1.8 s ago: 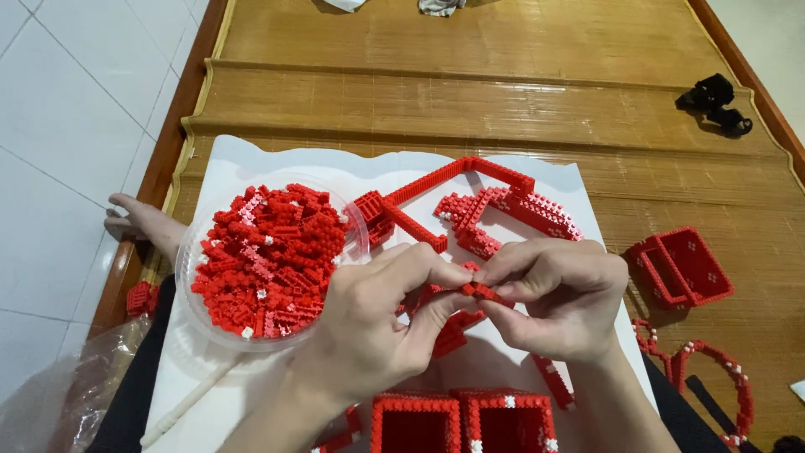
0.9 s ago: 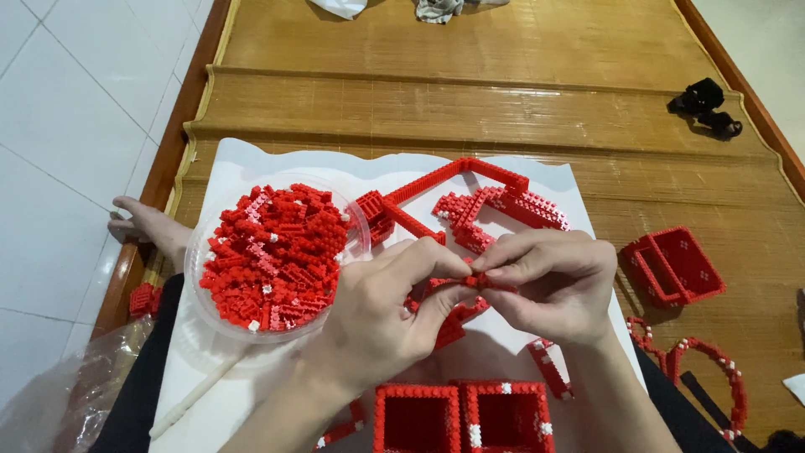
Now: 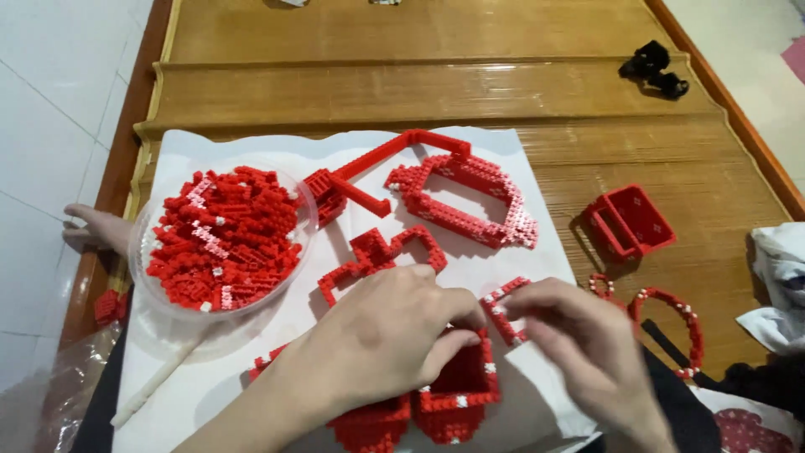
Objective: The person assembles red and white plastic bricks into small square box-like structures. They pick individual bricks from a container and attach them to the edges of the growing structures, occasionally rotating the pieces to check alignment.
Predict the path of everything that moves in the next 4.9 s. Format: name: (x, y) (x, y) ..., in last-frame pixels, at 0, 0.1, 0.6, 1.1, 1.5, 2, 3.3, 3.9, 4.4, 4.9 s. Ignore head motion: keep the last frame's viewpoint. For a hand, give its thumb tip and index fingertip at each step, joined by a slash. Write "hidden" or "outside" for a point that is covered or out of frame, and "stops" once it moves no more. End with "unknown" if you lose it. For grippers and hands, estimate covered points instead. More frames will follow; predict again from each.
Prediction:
red brick boot with white marks on its rim: (455, 384) (455, 384) (455, 384) (455, 384) (455, 384) (455, 384) (455, 384) (451, 393) (478, 385) (484, 398)
short red brick strip: (442, 296) (446, 303) (468, 337) (458, 335) (456, 337) (456, 340) (464, 355) hidden hidden hidden
thin red brick piece: hidden hidden hidden hidden hidden hidden hidden (527, 390) (544, 373) (472, 346)
left hand: (469, 341)/(474, 329) (475, 344)/(469, 328) (436, 344)/(435, 340) (439, 339)/(433, 341) (435, 337)/(412, 352) (431, 341)/(398, 360) (438, 338)/(441, 317) (380, 380)/(420, 412) (435, 348)/(437, 363) (478, 386)/(432, 355)
right hand: (526, 321)/(506, 310) (489, 337)/(486, 312) (488, 331)/(477, 316) (473, 336)/(470, 337) (472, 334)/(468, 335) (468, 327)/(464, 332) (487, 343)/(479, 300) (521, 396)/(534, 411) (526, 383)/(552, 376) (480, 367)/(486, 351)

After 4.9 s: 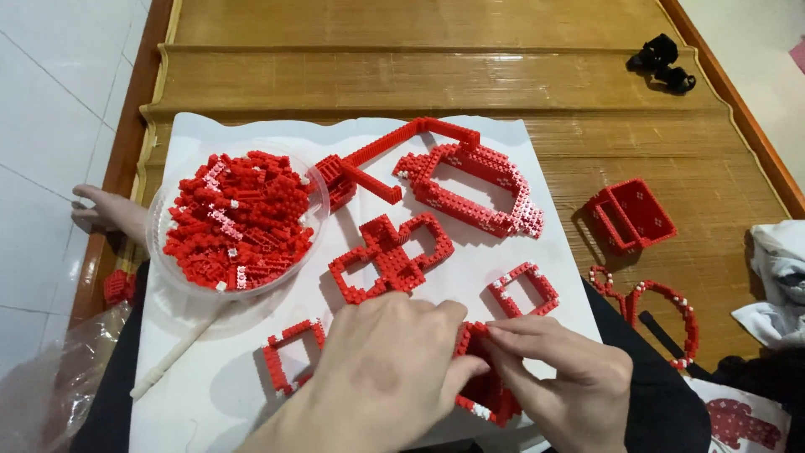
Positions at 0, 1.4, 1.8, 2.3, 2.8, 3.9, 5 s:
red brick boot with white marks on its rim: (485, 380) (477, 375) (469, 371) (471, 378) (493, 382) (473, 370) (480, 374)
left hand: (483, 366)/(440, 337) (473, 336)/(462, 310) (487, 303)/(497, 291) (510, 301)/(513, 289) (405, 360)/(513, 315) (295, 236)/(303, 235) outside/(544, 452)
right hand: (487, 348)/(493, 333) (494, 344)/(485, 340) (493, 340)/(492, 347) (504, 344)/(494, 356) (505, 356)/(498, 302) (450, 413)/(478, 303) outside/(538, 426)

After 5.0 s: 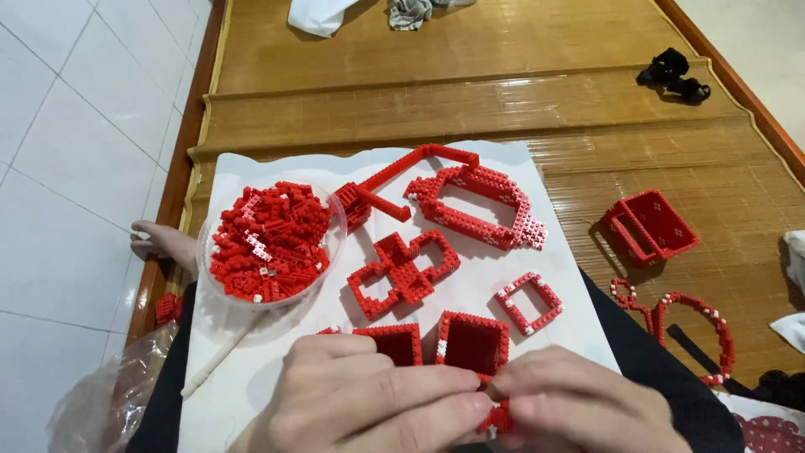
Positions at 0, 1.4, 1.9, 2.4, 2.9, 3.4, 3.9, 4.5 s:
red brick boot with white marks on its rim: (473, 355) (473, 355) (473, 355) (473, 355) (473, 355) (473, 355) (472, 350) (471, 320)
small red brick piece: (494, 415) (418, 316) (392, 248) (367, 214) (406, 251) (439, 283) (451, 289) (463, 295)
left hand: (465, 420)/(490, 403) (403, 317)/(403, 316) (379, 243)/(377, 244) (367, 210)/(368, 210) (432, 296)/(440, 307) (389, 274)/(398, 247) (449, 312)/(460, 305) (448, 301)/(457, 287)
right hand: (499, 437)/(504, 399) (438, 312)/(435, 320) (398, 256)/(397, 241) (396, 207)/(397, 225) (432, 185)/(420, 203) (435, 298)/(441, 276) (456, 335)/(469, 287) (467, 301)/(460, 301)

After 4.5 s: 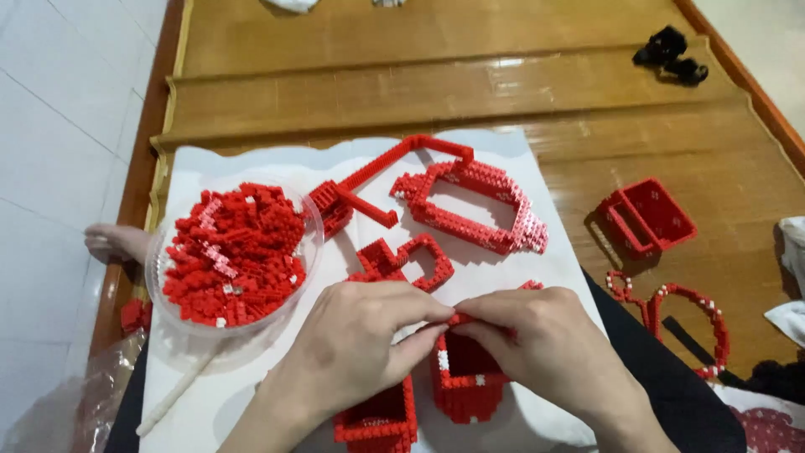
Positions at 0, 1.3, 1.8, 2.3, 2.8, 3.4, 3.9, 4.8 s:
red brick boot with white marks on its rim: (469, 374) (474, 369) (474, 370) (473, 366) (472, 369) (469, 370) (471, 370) (482, 399)
left hand: (439, 328)/(450, 312) (442, 321)/(447, 313) (441, 323)/(444, 317) (446, 322)/(444, 322) (442, 320)/(435, 323) (440, 330)/(448, 324) (441, 331)/(452, 325) (459, 384)/(451, 333)
right hand: (461, 323)/(452, 323) (460, 321)/(457, 329) (461, 321)/(454, 323) (468, 324)/(456, 321) (470, 333)/(460, 323) (474, 342)/(465, 323) (474, 340)/(466, 328) (466, 339)/(456, 331)

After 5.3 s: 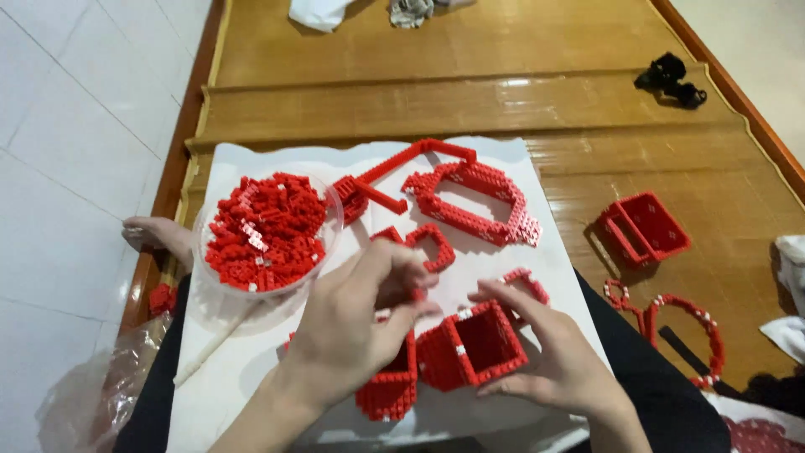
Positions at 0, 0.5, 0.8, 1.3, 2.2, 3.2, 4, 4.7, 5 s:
red brick boot with white marks on its rim: (473, 347) (502, 350) (500, 386) (522, 386) (483, 197) (435, 204) (430, 239) (438, 245) (439, 246)
left hand: (434, 306)/(422, 273) (463, 300)/(501, 279) (489, 361)/(513, 341) (496, 385)/(524, 369) (273, 230)/(312, 226) (296, 224)/(295, 239) (396, 208)/(407, 190) (404, 224)/(420, 207) (406, 218)/(414, 210)
right hand: (480, 400)/(479, 283) (490, 388)/(518, 296) (531, 401)/(523, 343) (580, 439)/(544, 366) (499, 228)/(526, 152) (420, 241)/(449, 174) (414, 274)/(437, 199) (445, 260)/(445, 213) (432, 274)/(443, 205)

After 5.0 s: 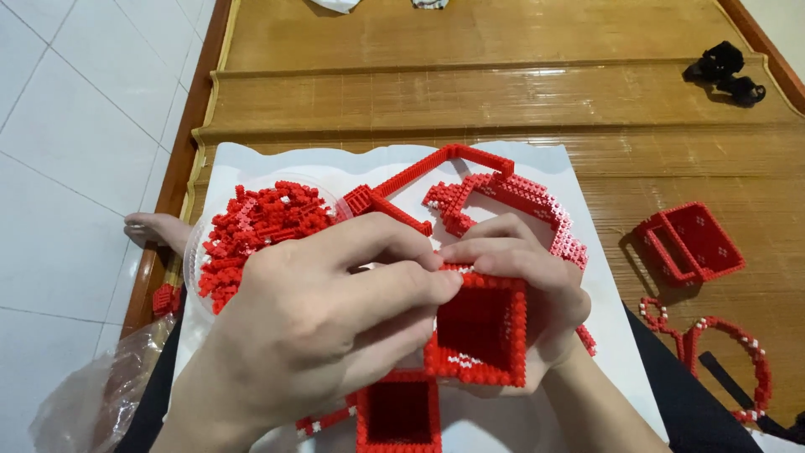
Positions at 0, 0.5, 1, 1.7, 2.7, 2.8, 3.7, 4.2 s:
red brick boot with white marks on its rim: (478, 325) (481, 332) (482, 337) (464, 317) (548, 200) (545, 200) (538, 283) (492, 285)
red brick boot with a plain red rim: (399, 415) (399, 415) (399, 415) (399, 415) (399, 415) (399, 415) (399, 415) (385, 290)
left hand: (438, 299)/(450, 290) (435, 322)/(451, 304) (438, 320)/(456, 305) (431, 286)/(418, 290) (286, 272)/(313, 276) (294, 272)/(314, 282) (350, 442)/(372, 368) (343, 287)/(351, 199)
right hand: (468, 363)/(485, 269) (481, 360)/(487, 279) (493, 353)/(490, 289) (442, 360)/(473, 263) (508, 210)/(576, 192) (576, 211)/(552, 158) (639, 292)/(498, 199) (578, 342)/(444, 197)

